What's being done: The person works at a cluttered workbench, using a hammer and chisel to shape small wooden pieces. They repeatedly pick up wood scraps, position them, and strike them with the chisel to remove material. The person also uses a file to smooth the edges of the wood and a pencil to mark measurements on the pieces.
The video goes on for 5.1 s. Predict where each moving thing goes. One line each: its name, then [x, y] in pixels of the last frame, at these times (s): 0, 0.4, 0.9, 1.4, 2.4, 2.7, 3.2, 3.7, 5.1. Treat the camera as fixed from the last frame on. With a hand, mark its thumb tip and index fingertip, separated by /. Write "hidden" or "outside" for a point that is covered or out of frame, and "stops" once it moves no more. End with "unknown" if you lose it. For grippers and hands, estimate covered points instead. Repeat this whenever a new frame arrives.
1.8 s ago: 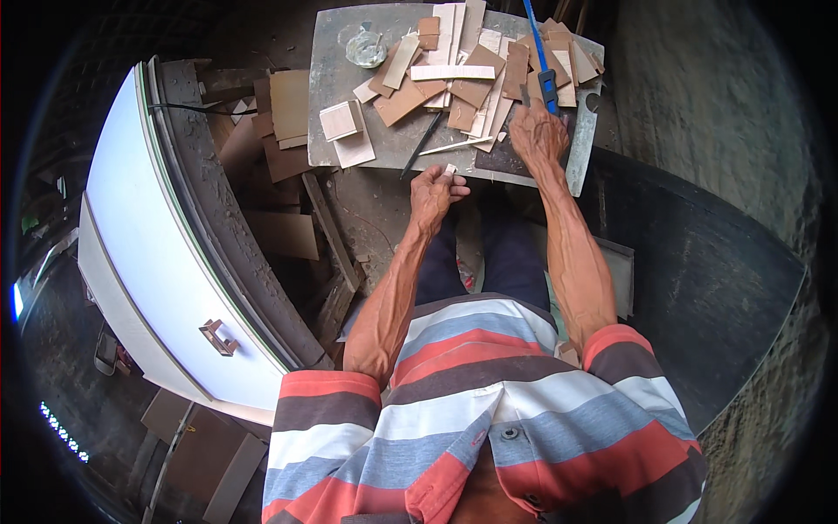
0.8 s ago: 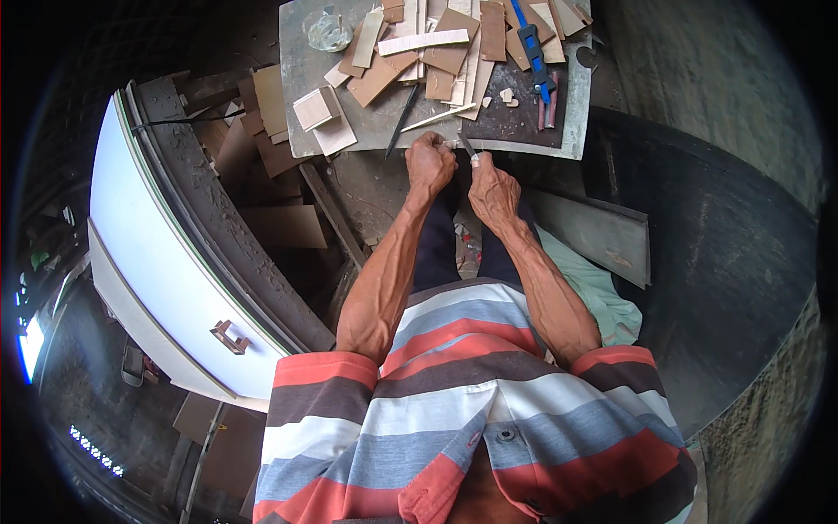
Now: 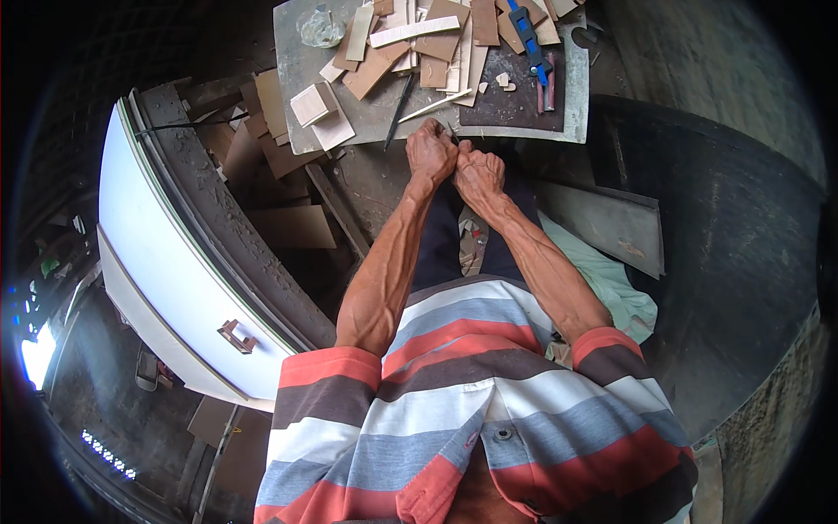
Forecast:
small pale wood piece: [449, 132] [447, 132] hidden hidden [453, 137] [458, 137] [472, 118] [499, 165] [503, 152]
small blade with taped handle: [454, 136] [458, 132] [461, 135] [462, 139] [462, 138] [467, 138] [485, 132] [519, 124] [517, 169]
left hand: [445, 134]/[441, 132] [443, 135]/[440, 132] [448, 134]/[443, 132] [448, 146]/[445, 139] [453, 141]/[454, 145] [461, 140]/[463, 144] [469, 123]/[470, 135] [487, 165]/[489, 184] [502, 165]/[500, 154]
right hand: [460, 159]/[467, 154] [464, 148]/[471, 151] [468, 154]/[478, 157] [468, 156]/[475, 155] [471, 155]/[479, 155] [472, 153]/[477, 155] [496, 146]/[506, 145] [537, 133]/[541, 137] [519, 178]/[529, 170]

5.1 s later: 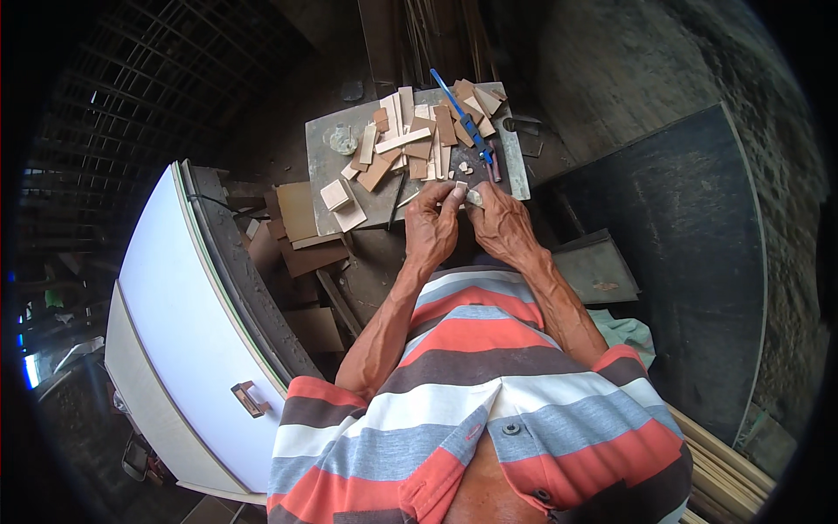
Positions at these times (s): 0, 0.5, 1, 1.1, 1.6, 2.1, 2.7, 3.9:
small pale wood piece: [461, 186] [443, 188] [439, 193] [438, 194] [433, 201] [452, 178] [445, 178] [459, 161]
small blade with taped handle: [473, 198] [485, 179] [447, 193] [452, 196] [557, 169] [451, 187] [514, 162] [458, 167]
left hand: [461, 191]/[460, 190] [442, 191]/[449, 195] [443, 196]/[451, 199] [444, 197]/[455, 200] [420, 204]/[431, 220] [446, 186]/[458, 191] [440, 183]/[451, 192] [460, 172]/[469, 176]
right hand: [475, 202]/[480, 197] [496, 193]/[488, 210] [467, 194]/[468, 221] [473, 192]/[474, 218] [569, 179]/[563, 199] [476, 185]/[476, 211] [530, 161]/[522, 185] [483, 161]/[487, 189]

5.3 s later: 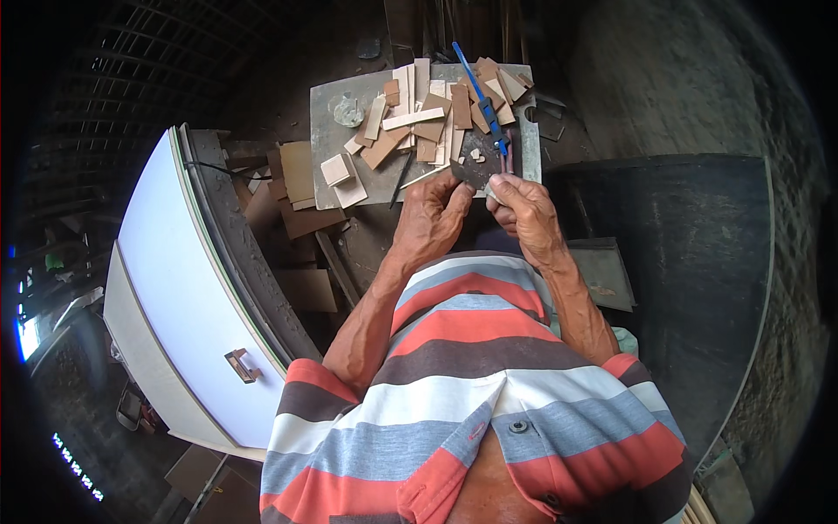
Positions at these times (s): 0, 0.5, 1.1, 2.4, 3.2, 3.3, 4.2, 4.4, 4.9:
small pale wood piece: hidden [463, 184] [481, 178] [461, 172] [449, 180] [458, 178] [457, 184] [457, 186] [462, 199]
small blade with taped handle: [473, 178] [563, 170] [481, 147] [487, 176] [538, 187] [514, 167] [476, 187] [558, 167] [459, 181]
left hand: [470, 185]/[465, 201] [461, 193]/[466, 204] [479, 183]/[487, 193] [458, 178]/[467, 181] [445, 187]/[451, 192] [453, 186]/[463, 191] [462, 187]/[477, 193] [444, 189]/[464, 205] [451, 186]/[467, 184]
right hand: [494, 177]/[493, 205] [574, 170]/[569, 190] [490, 161]/[490, 171] [508, 172]/[507, 204] [576, 164]/[574, 190] [537, 166]/[537, 199] [500, 174]/[506, 201] [566, 174]/[566, 195] [488, 174]/[484, 202]

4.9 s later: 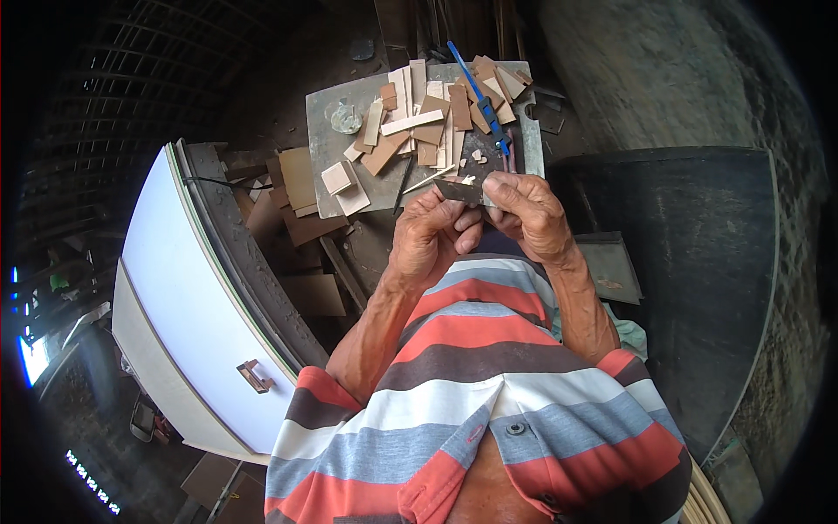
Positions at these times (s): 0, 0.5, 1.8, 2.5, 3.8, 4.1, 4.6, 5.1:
small pale wood piece: [466, 213] [471, 224] [486, 188] hidden [467, 175] [466, 179] [444, 210] [437, 205]
small blade with taped handle: [462, 193] [518, 191] [491, 126] [478, 187] [496, 166] [501, 160] [489, 194] [454, 206]
left hand: [455, 200]/[470, 196] [462, 227]/[477, 237] [484, 194]/[492, 198] [470, 194]/[469, 192] [461, 177]/[465, 183] [458, 181]/[463, 186] [442, 208]/[443, 213] [435, 204]/[435, 207]
right hand: [491, 184]/[488, 212] [532, 177]/[533, 203] [504, 141]/[493, 158] [501, 186]/[500, 215] [518, 172]/[498, 183] [521, 173]/[503, 171] [497, 206]/[489, 214] [460, 214]/[463, 217]

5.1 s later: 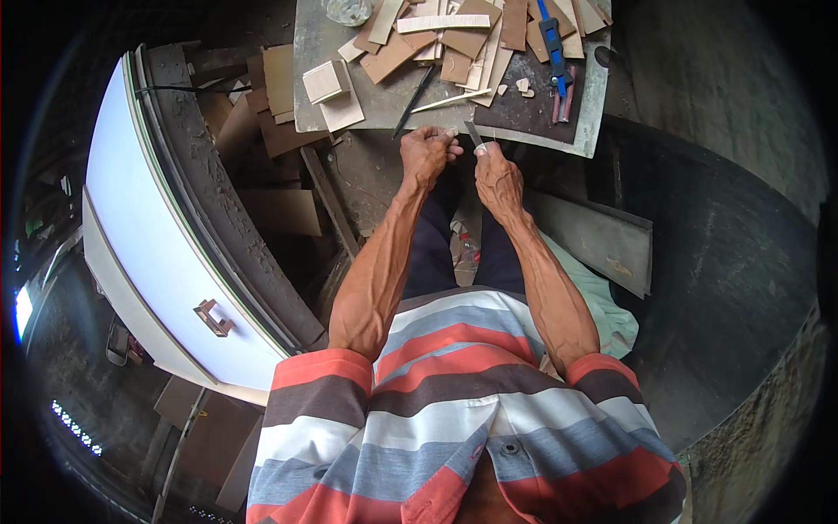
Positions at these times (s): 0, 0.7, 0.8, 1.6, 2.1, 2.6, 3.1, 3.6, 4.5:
small pale wood piece: [452, 132] [449, 132] [449, 133] [452, 132] [452, 131] [453, 132] [455, 128] [474, 132] [523, 107]
small blade with taped handle: [475, 139] [459, 130] [461, 127] [460, 128] [458, 128] [463, 137] [467, 135] [496, 141] [549, 99]
left hand: [450, 131]/[448, 135] [448, 130]/[444, 135] [448, 130]/[444, 135] [449, 132]/[444, 135] [448, 132]/[443, 132] [450, 133]/[446, 134] [451, 129]/[448, 128] [469, 135]/[469, 136] [524, 112]/[522, 114]
right hand: [481, 151]/[483, 154] [467, 144]/[473, 148] [467, 143]/[472, 148] [467, 141]/[469, 145] [464, 142]/[471, 144] [471, 152]/[478, 157] [475, 150]/[483, 155] [500, 153]/[497, 160] [550, 134]/[554, 143]

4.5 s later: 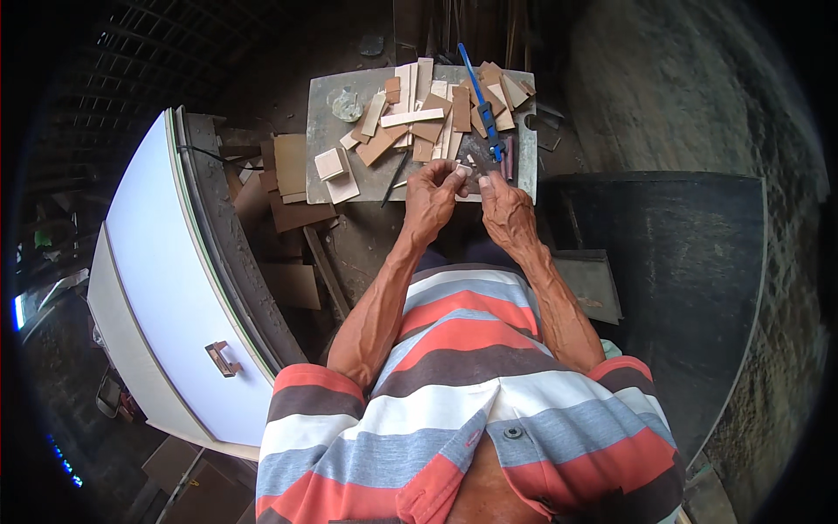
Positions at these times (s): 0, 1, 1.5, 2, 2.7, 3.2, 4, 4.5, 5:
small pale wood piece: [463, 169] [457, 161] [470, 177] [470, 176] [465, 174] [432, 203] [433, 184] [470, 177] [459, 182]
small blade with taped handle: [479, 160] [516, 188] [486, 162] [482, 177] [495, 143] [466, 141] [456, 135] stops
pink-edged flat file: [507, 160] [507, 160] [507, 160] [507, 160] [507, 160] [507, 160] [519, 157] [467, 164] [448, 167]
left hand: [464, 172]/[464, 174] [454, 160]/[455, 162] [474, 178]/[474, 181] [466, 175]/[470, 185] [463, 176]/[464, 178] [431, 204]/[434, 204] [431, 185]/[436, 187] [466, 173]/[467, 186] [456, 178]/[455, 195]
right hand: [483, 183]/[489, 190] [515, 198]/[511, 203] [482, 173]/[485, 181] [488, 189]/[489, 183] [493, 167]/[483, 175] [466, 155]/[471, 153] [518, 170]/[529, 169] [477, 191]/[472, 158] [470, 197]/[456, 156]

